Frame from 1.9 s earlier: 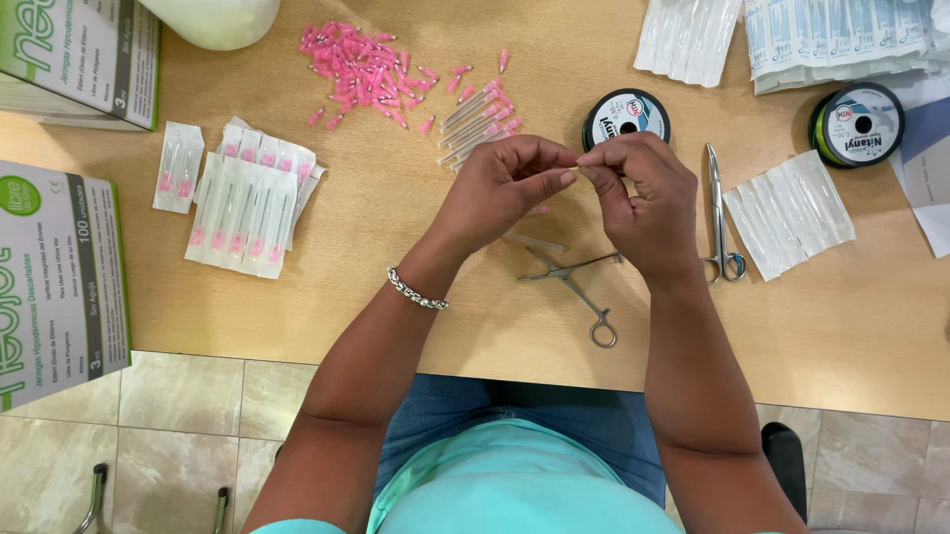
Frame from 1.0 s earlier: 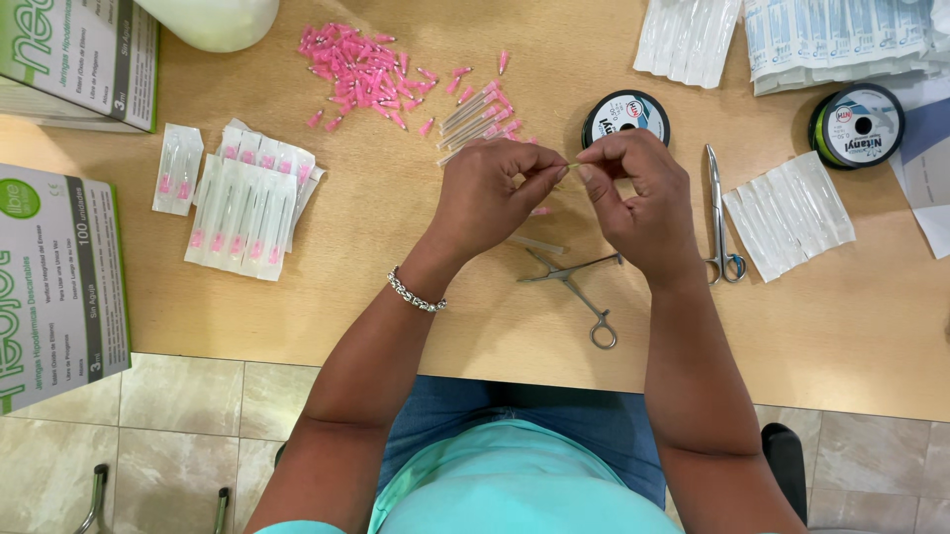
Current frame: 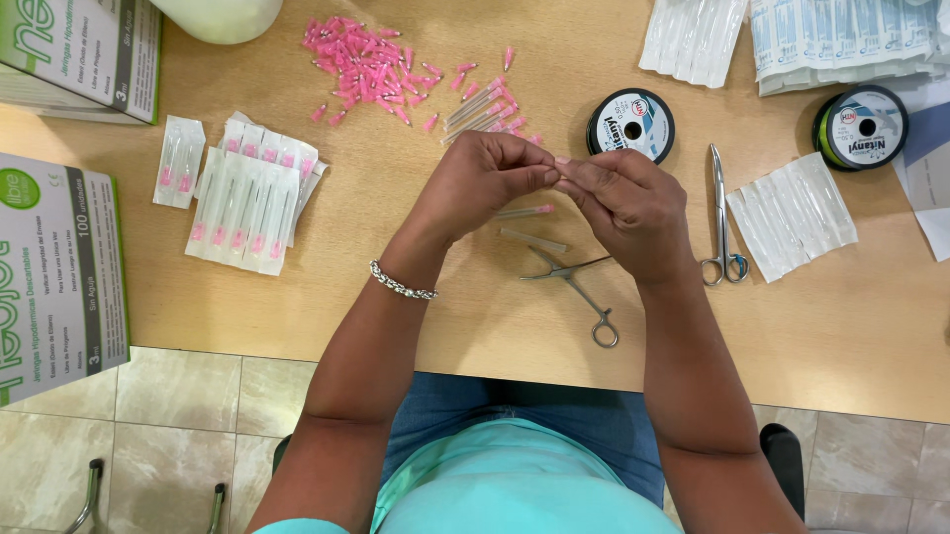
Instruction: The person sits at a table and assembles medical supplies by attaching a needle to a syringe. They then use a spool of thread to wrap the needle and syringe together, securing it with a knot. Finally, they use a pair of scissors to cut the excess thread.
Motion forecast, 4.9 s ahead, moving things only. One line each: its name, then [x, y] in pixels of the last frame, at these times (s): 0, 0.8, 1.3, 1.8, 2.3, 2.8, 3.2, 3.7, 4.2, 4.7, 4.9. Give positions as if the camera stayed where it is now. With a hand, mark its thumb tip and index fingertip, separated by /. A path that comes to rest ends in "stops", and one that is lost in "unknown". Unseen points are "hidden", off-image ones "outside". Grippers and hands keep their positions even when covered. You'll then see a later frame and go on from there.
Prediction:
small coil of green thread with needle: hidden [572, 166] [615, 158] [652, 137] [626, 140] [607, 147] [601, 150] [599, 149] [596, 147] [602, 152] [604, 154]
clear plastic needle cap: [534, 240] [534, 240] [545, 253] [603, 128] [589, 146] [591, 151] [590, 152] [588, 153] [590, 149] hidden hidden
left hand: [555, 178]/[565, 170] [575, 168]/[570, 170] [528, 245]/[531, 243] [576, 140]/[606, 127] [569, 148]/[567, 166] [580, 153]/[589, 163] [579, 153]/[590, 149] [581, 152]/[595, 144] [579, 152]/[586, 154] [584, 158]/[587, 162] [585, 171]/[609, 162]
right hand: [554, 175]/[554, 166] [589, 162]/[585, 163] [634, 152]/[629, 151] [670, 132]/[666, 134] [642, 132]/[642, 134] [626, 138]/[622, 141] [616, 140]/[613, 143] [613, 141]/[611, 143] [609, 145]/[607, 140] [596, 161]/[602, 145] [602, 167]/[595, 156]

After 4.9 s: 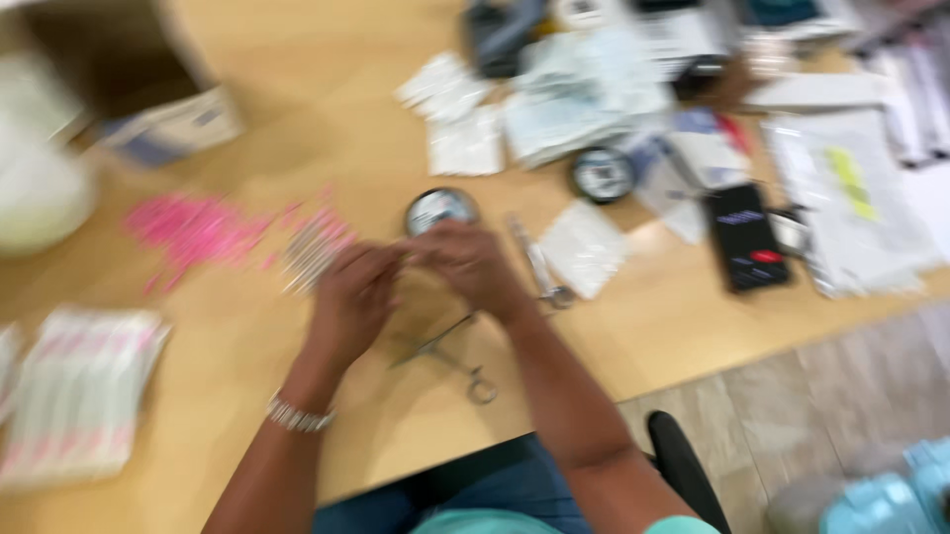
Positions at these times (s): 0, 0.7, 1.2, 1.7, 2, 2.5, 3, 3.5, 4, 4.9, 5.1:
clear plastic needle cap: hidden hidden hidden hidden hidden hidden hidden hidden [345, 312] [359, 304] [363, 302]
left hand: [396, 263]/[410, 252] [411, 257]/[414, 243] [411, 258]/[408, 255] [403, 263]/[400, 260] [401, 264]/[401, 259] [400, 257]/[407, 245] [397, 255]/[406, 246] [384, 251]/[392, 242] [138, 192]/[147, 167] [373, 300]/[363, 303] [370, 307]/[371, 302]
right hand: [410, 256]/[401, 250] [417, 248]/[414, 232] [418, 261]/[414, 230] [406, 266]/[403, 243] [409, 265]/[407, 249] [408, 255]/[411, 233] [407, 247]/[414, 243] [401, 238]/[407, 233] [416, 229]/[409, 222] [420, 230]/[409, 223] [376, 287]/[384, 271]

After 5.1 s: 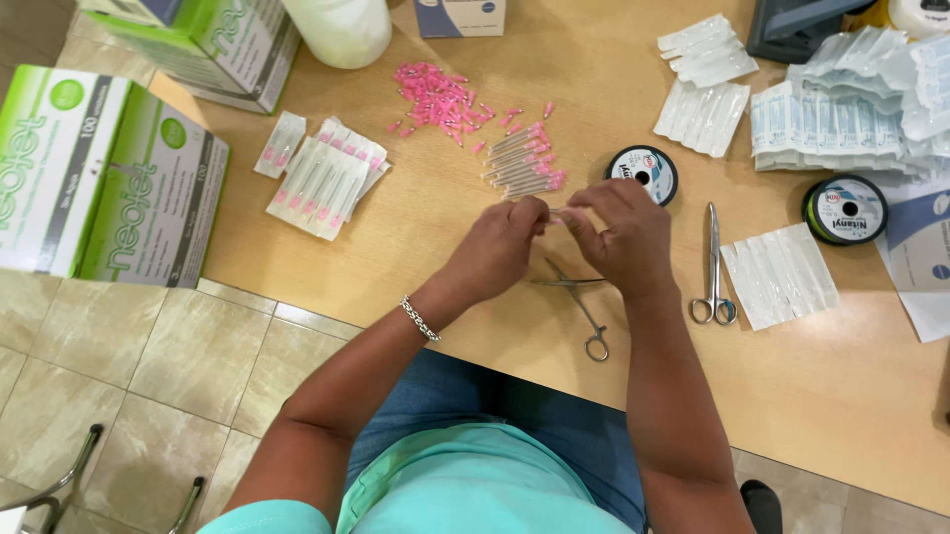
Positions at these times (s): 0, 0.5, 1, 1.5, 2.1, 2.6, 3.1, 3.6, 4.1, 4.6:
black Nitanyl thread spool: [641, 177] [641, 177] [641, 177] [641, 177] [641, 177] [641, 177] [641, 176] [636, 164] [602, 170] [637, 169]
needle with pink hub: [554, 217] hidden hidden hidden hidden hidden [532, 230] hidden hidden hidden
left hand: [541, 227]/[543, 223] [547, 245]/[561, 245] [532, 247]/[549, 248] [527, 249]/[548, 250] [539, 244]/[545, 248] [530, 244]/[540, 240] [526, 227]/[526, 225] [554, 198]/[556, 164] [557, 186]/[572, 170] [557, 202]/[551, 163]
right hand: [561, 207]/[573, 198] [543, 222]/[569, 238] [533, 227]/[557, 241] [524, 234]/[552, 248] [530, 224]/[553, 250] [536, 225]/[562, 240] [616, 202]/[660, 139] [608, 201]/[686, 135] [608, 183]/[649, 135] [645, 183]/[676, 153]

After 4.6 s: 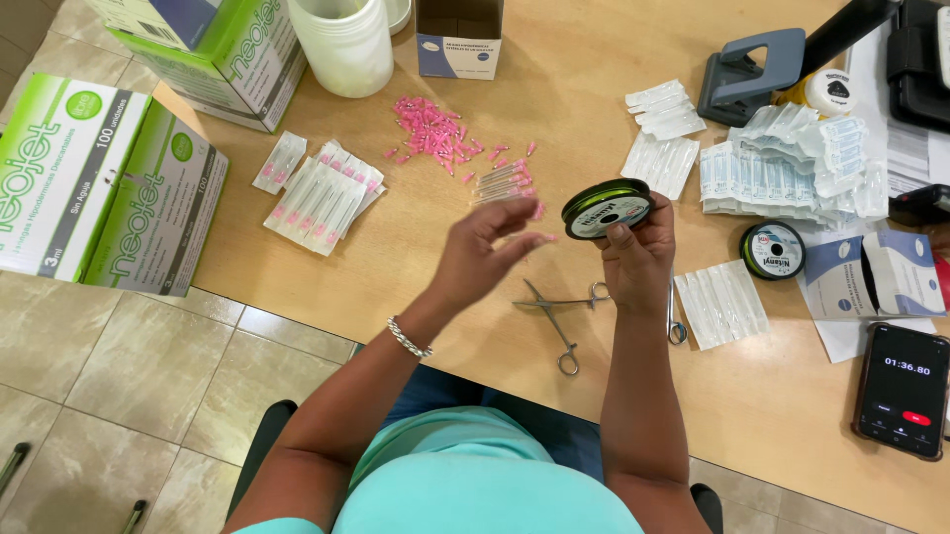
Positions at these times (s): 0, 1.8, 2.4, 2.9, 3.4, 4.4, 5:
black Nitanyl thread spool: [607, 209] [691, 356] [635, 429] [616, 434] [636, 411] [625, 306] [613, 244]
long strand of green thread: hidden [579, 163] [519, 187] hidden hidden [566, 299] [571, 224]
right hand: [615, 223]/[640, 199] [715, 318]/[692, 293] [571, 365]/[571, 374] [590, 356]/[571, 385] [622, 334]/[606, 343] [607, 236]/[613, 240] [656, 238]/[668, 235]

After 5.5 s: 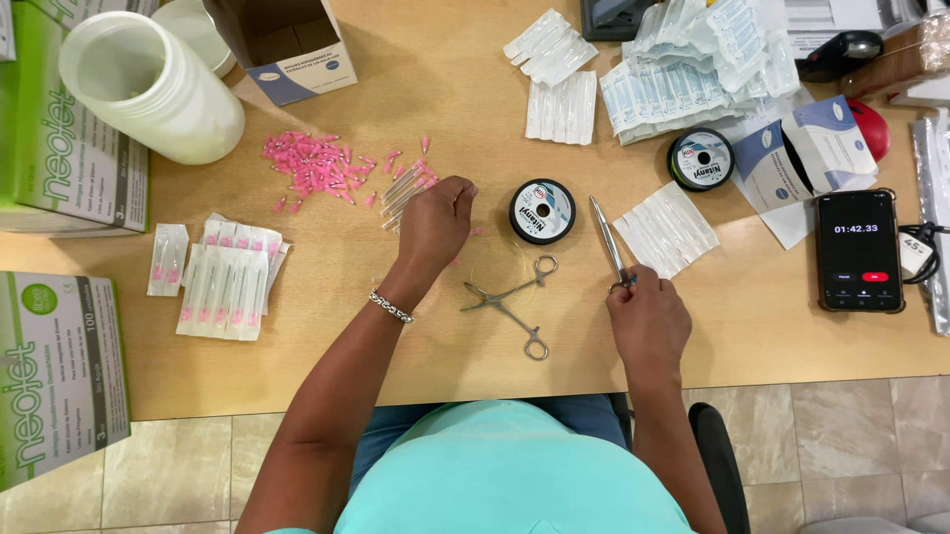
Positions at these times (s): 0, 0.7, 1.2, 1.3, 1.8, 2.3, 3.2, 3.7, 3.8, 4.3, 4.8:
steel scissors: [612, 249] [613, 237] [512, 238] [510, 239] [507, 245] [609, 237] [581, 251] stops
needle with pink hub: [440, 272] [440, 272] [440, 272] [440, 272] [440, 272] [440, 272] [440, 272] [431, 237] [427, 222] [413, 175] [430, 188]
long strand of green thread: [492, 222] [494, 241] [484, 224] [483, 224] [483, 226] [475, 221] [519, 313] [684, 313] [643, 298] [534, 257] [481, 199]
left hand: [473, 196]/[477, 197] [477, 204]/[481, 205] [472, 213]/[477, 210] [469, 212]/[475, 210] [463, 218]/[468, 212] [458, 221]/[469, 225] [519, 314]/[525, 322] [440, 274]/[445, 268] [434, 268]/[443, 271] [408, 174]/[411, 171] [415, 177]/[414, 168]
right hand: [624, 292]/[636, 277] [606, 281]/[620, 271] [519, 247]/[517, 269] [515, 249]/[516, 267] [518, 252]/[514, 276] [591, 273]/[605, 268] [528, 312]/[532, 309] [687, 243]/[691, 247] [664, 240]/[675, 236] [584, 200]/[585, 200] [489, 199]/[493, 199]

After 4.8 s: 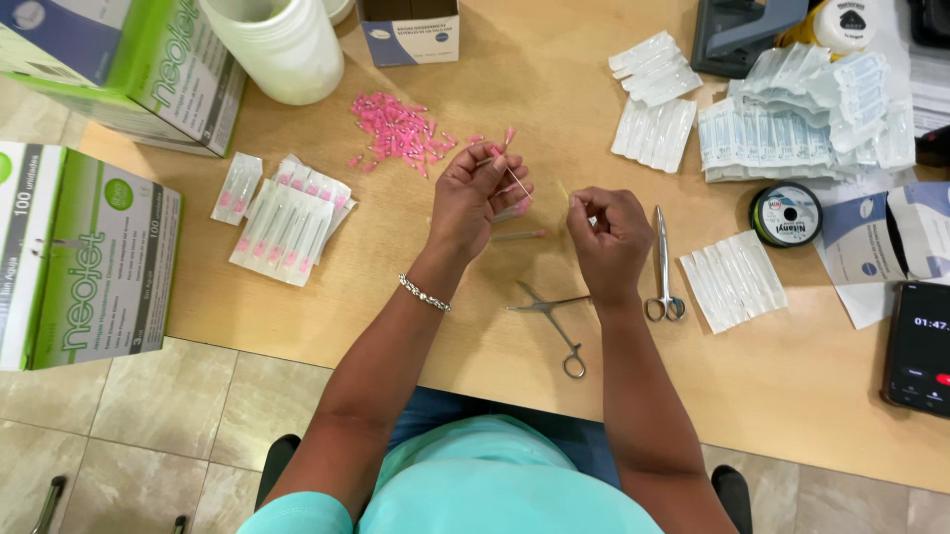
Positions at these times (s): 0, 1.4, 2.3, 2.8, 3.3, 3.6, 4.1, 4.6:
needle with pink hub: [512, 174] [515, 181] [516, 182] [515, 181] [515, 181] [515, 180] [521, 184] [489, 160]
long strand of green thread: [566, 194] [540, 224] [541, 224] [542, 218] [541, 213] [544, 212] [545, 212] [531, 199]
left hand: [500, 159]/[501, 149] [506, 167]/[499, 164] [508, 167]/[501, 166] [509, 167]/[501, 165] [508, 166]/[501, 165] [506, 165]/[501, 164] [514, 168]/[506, 169] [474, 145]/[469, 146]
right hand: [573, 196]/[578, 196] [559, 215]/[555, 217] [557, 215]/[554, 216] [558, 214]/[554, 215] [553, 212]/[549, 213] stops

